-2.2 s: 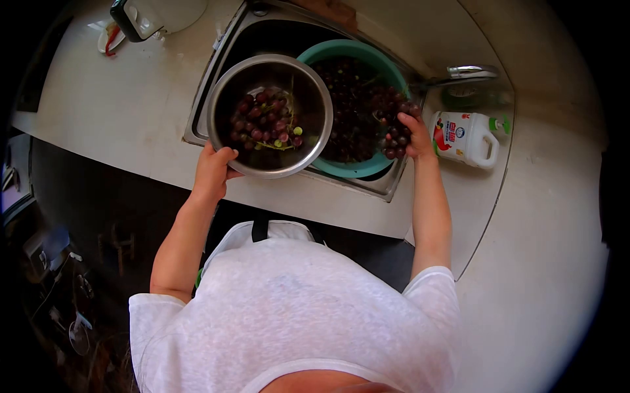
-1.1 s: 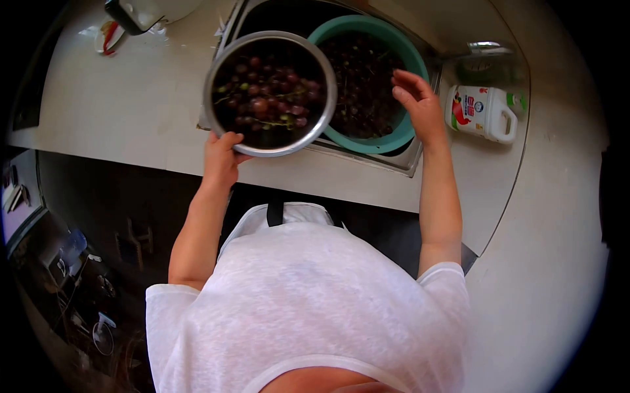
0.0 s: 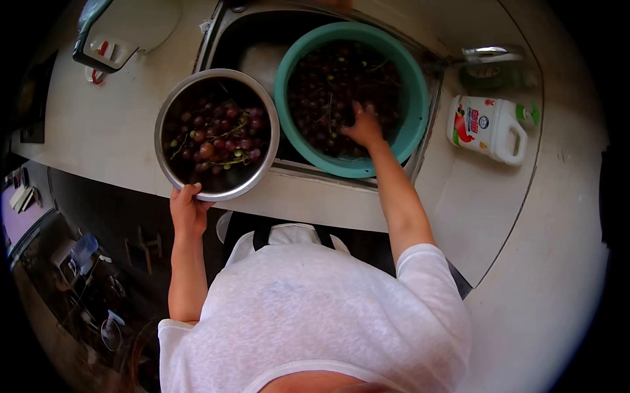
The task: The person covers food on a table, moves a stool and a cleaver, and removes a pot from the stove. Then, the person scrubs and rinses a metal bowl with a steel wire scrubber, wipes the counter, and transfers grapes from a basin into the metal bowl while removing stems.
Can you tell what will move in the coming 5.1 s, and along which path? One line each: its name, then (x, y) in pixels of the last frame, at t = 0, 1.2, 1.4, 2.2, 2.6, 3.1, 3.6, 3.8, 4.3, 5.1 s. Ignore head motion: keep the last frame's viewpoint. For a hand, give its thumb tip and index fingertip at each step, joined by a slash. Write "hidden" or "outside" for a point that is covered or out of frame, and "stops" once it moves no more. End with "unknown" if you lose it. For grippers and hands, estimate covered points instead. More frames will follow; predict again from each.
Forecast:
long-stemmed bunch of purple grapes: (352, 120) (383, 113) (388, 112) (256, 110) (245, 122) (235, 135) stops
right hand: (343, 129)/(355, 101) (391, 102)/(383, 75) (395, 107)/(376, 62) (216, 105)/(219, 79) (220, 127)/(220, 90) (265, 140)/(282, 92) (295, 92)/(315, 56) (318, 95)/(334, 64) (312, 103)/(329, 72) (351, 88)/(367, 64)

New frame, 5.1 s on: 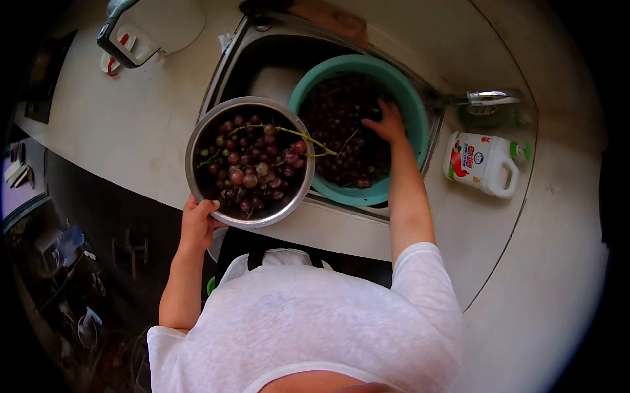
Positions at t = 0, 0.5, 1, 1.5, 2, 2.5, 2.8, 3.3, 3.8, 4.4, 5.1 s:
round metal bowl: (250, 162) (248, 162) (244, 166) (242, 168) (236, 172) (232, 174) (231, 175) (235, 172) (236, 171) (235, 171) (242, 169)
bunch of purple and green grapes: (362, 138) (354, 139) (371, 147) (407, 151) (393, 187) (222, 175) (229, 169) (222, 179) (216, 184) (221, 180) (176, 178)
right hand: (364, 123)/(380, 101) (361, 130)/(370, 113) (386, 136)/(393, 126) (428, 145)/(435, 135) (458, 167)/(469, 147) (238, 165)/(238, 147) (248, 164)/(249, 145) (238, 179)/(240, 154) (230, 164)/(229, 133) (252, 163)/(234, 134) (323, 165)/(331, 150)

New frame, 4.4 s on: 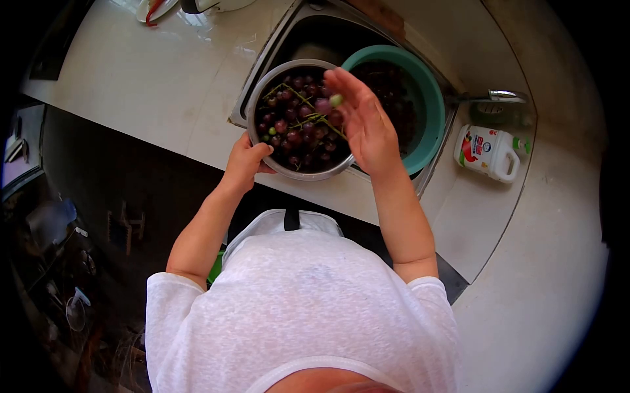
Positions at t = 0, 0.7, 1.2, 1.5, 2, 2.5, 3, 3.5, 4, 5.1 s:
round metal bowl: (305, 119) (309, 118) (229, 116) stops
bunch of purple and green grapes: (303, 118) (232, 122) stops
green grape stem: (358, 101) (358, 101) (284, 82) (272, 70) (265, 60) (257, 61) (253, 68) (255, 73) (271, 73) (268, 47)
left hand: (269, 147)/(271, 134) (267, 149)/(268, 135) (197, 152)/(200, 139) (166, 123)/(158, 106) (231, 84)/(238, 70) (219, 69)/(227, 65) (214, 61)/(222, 56) (222, 72)/(225, 69) (234, 76)/(236, 75) (232, 110)/(236, 97)
right hand: (374, 93)/(341, 74) (385, 123)/(394, 112) (305, 91)/(306, 85) (289, 75)/(290, 72) (270, 63)/(269, 58) (269, 86)/(271, 79) (262, 97)/(267, 89) (268, 100)/(271, 92) (286, 92)/(288, 86) (287, 76)/(292, 68)

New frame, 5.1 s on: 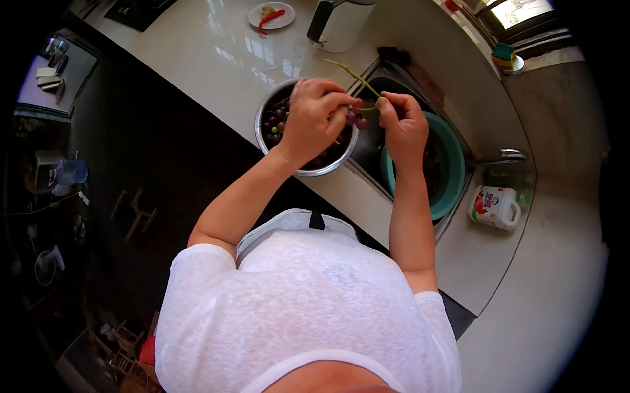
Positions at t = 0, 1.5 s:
green grape stem: (362, 82) (394, 89)
left hand: (343, 109)/(348, 102) (298, 77)/(299, 79)
right hand: (383, 101)/(385, 98) (368, 120)/(365, 114)

